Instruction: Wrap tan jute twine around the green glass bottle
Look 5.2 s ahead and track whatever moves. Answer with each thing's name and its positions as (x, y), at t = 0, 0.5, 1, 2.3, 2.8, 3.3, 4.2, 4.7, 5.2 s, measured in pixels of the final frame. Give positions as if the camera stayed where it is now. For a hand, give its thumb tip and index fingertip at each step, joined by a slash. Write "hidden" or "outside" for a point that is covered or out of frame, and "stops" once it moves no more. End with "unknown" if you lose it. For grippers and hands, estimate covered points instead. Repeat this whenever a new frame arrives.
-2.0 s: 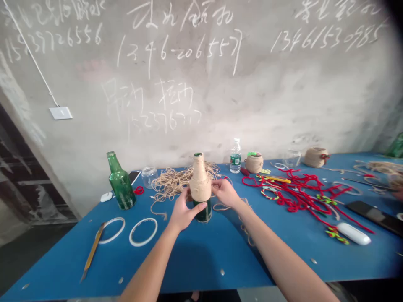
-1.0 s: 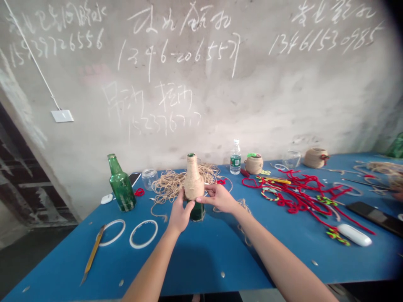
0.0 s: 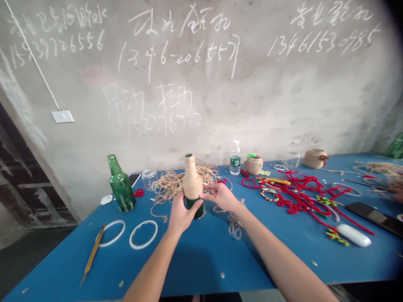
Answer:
loose length of tan jute twine: (235, 221) (234, 222) (230, 219) (231, 213) stops
left hand: (200, 200)/(192, 190) (193, 197)/(194, 186) (201, 202)/(190, 191) (202, 211)/(189, 191) (203, 210)/(192, 192) unknown
right hand: (201, 196)/(199, 191) (201, 199)/(200, 191) (201, 197)/(200, 191) (193, 197)/(200, 195) (194, 196)/(201, 197) (192, 199)/(199, 195) (193, 201)/(197, 192) (194, 198)/(200, 196) (195, 194)/(198, 191)

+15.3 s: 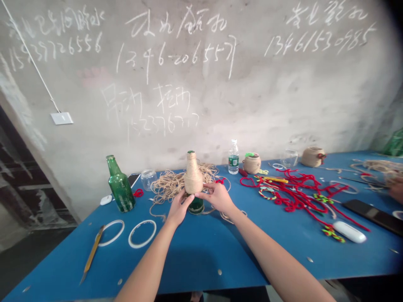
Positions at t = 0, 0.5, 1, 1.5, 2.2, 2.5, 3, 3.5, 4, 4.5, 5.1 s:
left hand: (194, 195)/(194, 186) (202, 202)/(193, 187) (202, 199)/(191, 189) (200, 197)/(190, 186) (192, 195)/(189, 187) (199, 196)/(188, 186) (198, 198)/(188, 188) (200, 199)/(192, 189) (202, 199)/(193, 189) stops
right hand: (197, 193)/(198, 188) (197, 194)/(198, 188) (199, 192)/(199, 186) (199, 193)/(198, 189) (198, 192)/(198, 187) (202, 190)/(198, 187) (200, 192)/(197, 189) (203, 190)/(197, 188) (205, 193)/(200, 195) stops

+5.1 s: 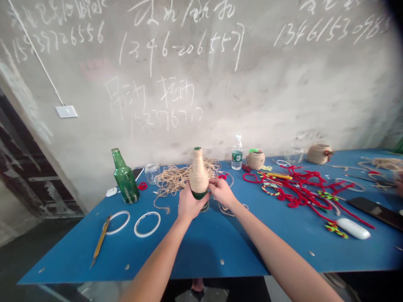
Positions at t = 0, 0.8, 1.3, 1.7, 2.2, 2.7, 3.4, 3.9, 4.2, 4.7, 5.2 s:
green glass bottle partly wrapped in twine: (199, 180) (190, 179) (186, 177) (184, 177) (179, 177) (180, 177) (184, 178) (180, 177) (178, 177) (187, 178) (187, 179)
loose length of tan jute twine: (229, 210) (215, 202) (212, 192) (222, 182) (254, 176) (249, 201) (257, 190) (255, 197) (253, 202) (250, 211) (260, 208)
left hand: (208, 193)/(197, 184) (200, 188)/(187, 182) (197, 187)/(183, 184) (195, 186)/(181, 182) (191, 184)/(177, 182) (192, 185)/(178, 182) (194, 187)/(181, 183) (191, 186)/(178, 183) (190, 185)/(177, 182) (195, 188)/(182, 180) (196, 189)/(183, 178)
right hand: (210, 187)/(203, 189) (214, 189)/(209, 185) (220, 179)/(219, 181) (233, 166)/(231, 168) (310, 168)/(307, 168) (282, 170)/(284, 168) (256, 188)/(255, 188) unknown

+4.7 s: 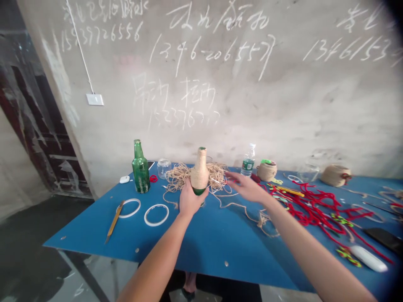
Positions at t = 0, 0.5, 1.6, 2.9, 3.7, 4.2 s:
green glass bottle partly wrapped in twine: (200, 177) (199, 178) (204, 176) (206, 175) stops
loose length of tan jute twine: (259, 219) (269, 218) (266, 218) (265, 218) stops
left hand: (207, 188)/(194, 178) (207, 189)/(196, 176) (208, 192)/(200, 178) (209, 195)/(200, 178) (209, 195)/(203, 183) (211, 196)/(201, 179)
right hand: (228, 184)/(223, 173) (205, 183)/(202, 186) (205, 187)/(208, 189) (208, 184)/(210, 188) stops

